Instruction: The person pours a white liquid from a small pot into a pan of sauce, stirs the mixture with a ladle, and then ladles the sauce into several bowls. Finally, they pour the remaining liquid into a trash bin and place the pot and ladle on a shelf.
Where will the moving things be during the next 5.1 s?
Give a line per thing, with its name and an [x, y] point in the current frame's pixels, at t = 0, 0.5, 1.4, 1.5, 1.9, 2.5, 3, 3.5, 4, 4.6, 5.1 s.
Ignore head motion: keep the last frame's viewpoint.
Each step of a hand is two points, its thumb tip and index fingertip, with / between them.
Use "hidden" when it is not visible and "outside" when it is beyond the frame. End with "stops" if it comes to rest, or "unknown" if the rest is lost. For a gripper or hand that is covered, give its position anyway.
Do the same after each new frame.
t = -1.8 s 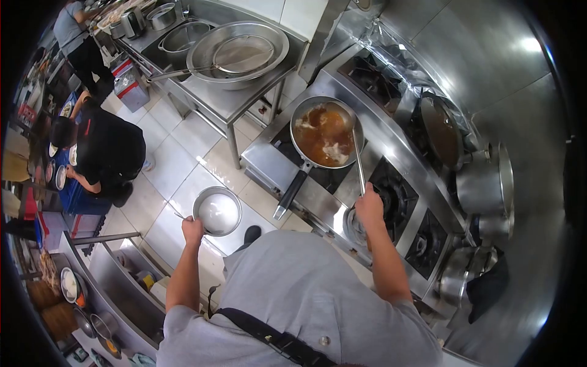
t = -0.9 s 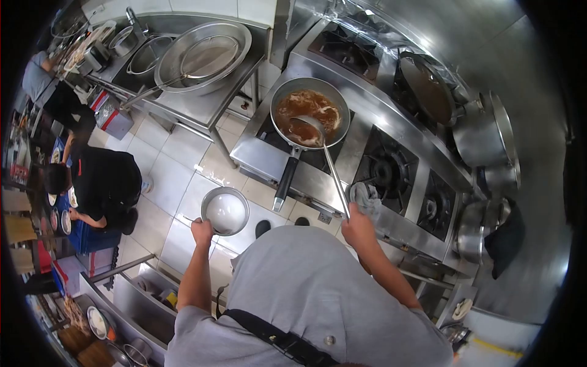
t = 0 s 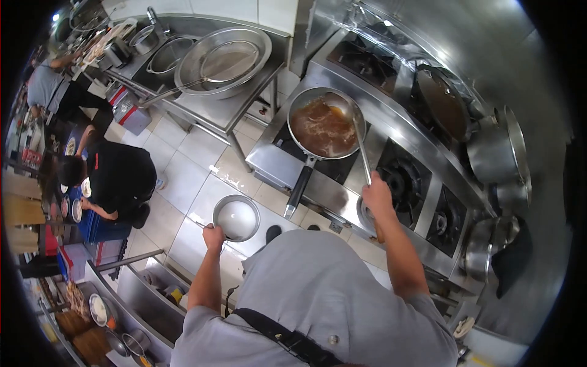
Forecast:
small steel pot: [236, 217] [239, 218] [237, 216] [237, 216] [237, 222] [240, 223] [238, 214] [233, 170] [262, 127] [289, 104] [273, 107]
steel ladle with wooden handle: [364, 158] [353, 171] [344, 192] [343, 185] [356, 157] [355, 167] [355, 177] [343, 190] [357, 162] [366, 159] [355, 173]
left hand: [216, 228]/[218, 231] [220, 227]/[222, 231] [219, 226]/[221, 226] [219, 225]/[221, 226] [220, 232]/[221, 235] [222, 235]/[223, 237] [216, 223]/[216, 227] [204, 177]/[203, 182] [232, 115]/[228, 120] [274, 81]/[266, 80] [243, 100]/[239, 102]
right hand: [369, 186]/[372, 178] [359, 203]/[358, 197] [354, 231]/[356, 222] [354, 226]/[356, 215] [367, 193]/[370, 183] [359, 192]/[360, 186] [359, 208]/[356, 202] [354, 227]/[356, 218] [365, 197]/[366, 189] [370, 193]/[372, 186] [360, 203]/[359, 202]

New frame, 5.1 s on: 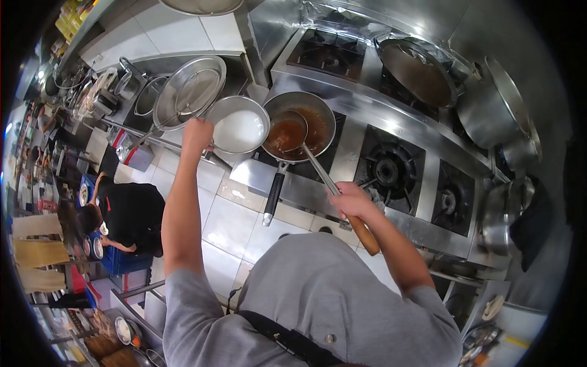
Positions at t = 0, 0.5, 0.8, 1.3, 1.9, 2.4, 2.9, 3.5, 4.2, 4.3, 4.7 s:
small steel pot: [236, 126] [219, 204] [227, 232] [228, 236] [232, 237] [231, 233] [233, 231] [233, 236] [230, 235] stops
steel ladle with wooden handle: [321, 170] [318, 189] [315, 167] [333, 149] [312, 174] [328, 189] [322, 164] [326, 162] [324, 174] [325, 181] [316, 178]
left hand: [206, 126]/[205, 129] [201, 217]/[203, 220] [211, 244]/[213, 247] [213, 250]/[215, 254] [215, 249]/[217, 252] [215, 244]/[217, 248] [217, 242]/[219, 246] [217, 248]/[219, 252] [214, 246]/[216, 250] stops
right hand: [332, 199]/[332, 199] [334, 223]/[335, 212] [332, 206]/[334, 194] [341, 178]/[346, 170] [319, 197]/[317, 192] [338, 222]/[339, 217] [337, 198]/[339, 187] [337, 187]/[340, 180] [336, 212]/[336, 207] [336, 219]/[338, 212] [331, 211]/[333, 202]

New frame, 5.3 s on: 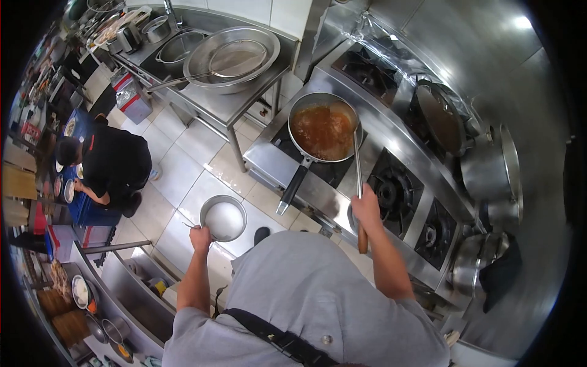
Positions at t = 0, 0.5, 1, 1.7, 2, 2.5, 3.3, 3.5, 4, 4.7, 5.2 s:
steel ladle with wooden handle: [359, 169] [344, 181] [352, 195] [348, 160] [357, 164] [346, 179] [338, 184] [344, 166] [358, 167] [346, 186] [344, 194]
right hand: [357, 196]/[362, 188] [346, 207]/[342, 201] [355, 231]/[356, 221] [354, 192]/[358, 181] [357, 192]/[362, 183] [347, 206]/[345, 201] [349, 223]/[352, 210] [354, 204]/[357, 191] [359, 197]/[364, 190] [348, 216]/[345, 211] [354, 233]/[355, 226]

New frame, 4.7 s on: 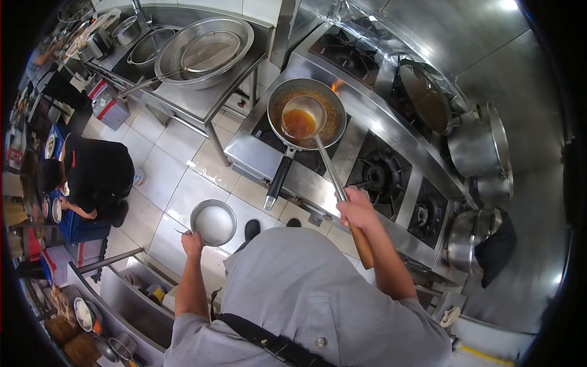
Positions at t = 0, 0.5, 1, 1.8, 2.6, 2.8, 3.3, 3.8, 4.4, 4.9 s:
small steel pot: [213, 222] [212, 224] [209, 228] [214, 223] [213, 221] [213, 221] [212, 221] [203, 184] [217, 124] [248, 104]
steel ladle with wooden handle: [334, 174] [333, 183] [340, 150] [337, 170] [330, 181] [329, 162] [348, 152] [338, 163] [347, 155] [334, 164]
left hand: [195, 233]/[196, 237] [195, 236]/[194, 238] [194, 240]/[194, 243] [197, 235]/[197, 238] [194, 231]/[194, 235] [195, 232]/[195, 236] [193, 231]/[193, 235] [178, 195]/[177, 202] [184, 123]/[180, 129] [222, 88]/[216, 91]
right hand: [338, 206]/[335, 200] [346, 221]/[347, 214] [352, 184]/[355, 179] [340, 188]/[342, 194] [343, 216]/[347, 211] [342, 198]/[346, 191] [350, 179]/[355, 176] [341, 185]/[343, 190] [354, 192]/[356, 188] [346, 202]/[348, 197]

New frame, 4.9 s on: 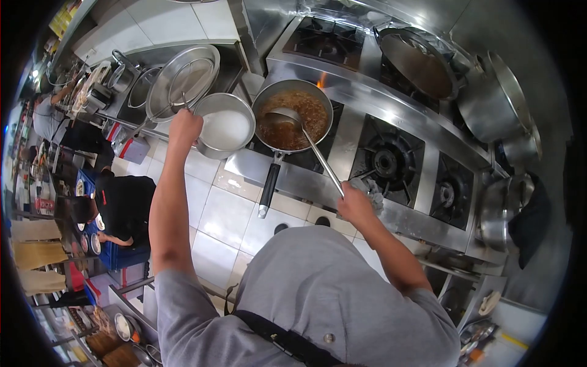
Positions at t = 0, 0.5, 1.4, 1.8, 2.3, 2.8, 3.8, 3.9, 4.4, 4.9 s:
small steel pot: [222, 125] [242, 103] [212, 173] [224, 215] [227, 225] [231, 229] [232, 233] [234, 233] [234, 230] [229, 235]
steel ladle with wooden handle: [323, 161] [338, 143] [321, 171] [315, 151] [329, 147] [315, 162] [333, 144] [338, 148] [325, 180] [319, 143]
left hand: [194, 118]/[192, 122] [221, 88]/[216, 89] [190, 185]/[191, 188] [204, 224]/[206, 228] [208, 232]/[211, 237] [212, 237]/[215, 239] [215, 241]/[217, 245] [216, 241]/[218, 245] [217, 239]/[218, 241] [213, 244]/[215, 247]
right hand: [342, 198]/[345, 192] [352, 179]/[354, 174] [340, 209]/[343, 203] [332, 185]/[335, 178] [337, 178]/[341, 172] [326, 197]/[327, 198] [345, 178]/[349, 173] [349, 182]/[353, 178] [341, 217]/[345, 211] [335, 175]/[339, 171]

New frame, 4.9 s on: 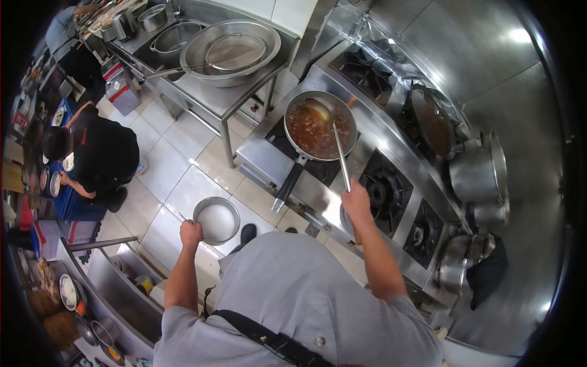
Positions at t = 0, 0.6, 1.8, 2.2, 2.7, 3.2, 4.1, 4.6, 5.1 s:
small steel pot: [216, 220] [218, 215] [213, 214] [211, 218] [187, 234] [159, 334] outside outside hidden
steel ladle with wooden handle: [342, 159] [345, 192] [338, 171] [337, 166] [347, 164] [343, 169] [337, 175] [353, 161] [349, 173]
left hand: [196, 225]/[196, 229] [198, 219]/[196, 221] [193, 218]/[194, 222] [193, 223]/[192, 226] [177, 254]/[179, 253] [173, 354]/[172, 353] outside outside [202, 240]/[205, 250]
right hand: [348, 191]/[351, 188] [348, 227]/[352, 224] [338, 195]/[338, 199] [339, 196]/[341, 195] [349, 191]/[352, 189] [350, 193]/[350, 192] [344, 196]/[339, 190] [364, 195]/[365, 178] [356, 200]/[348, 190]

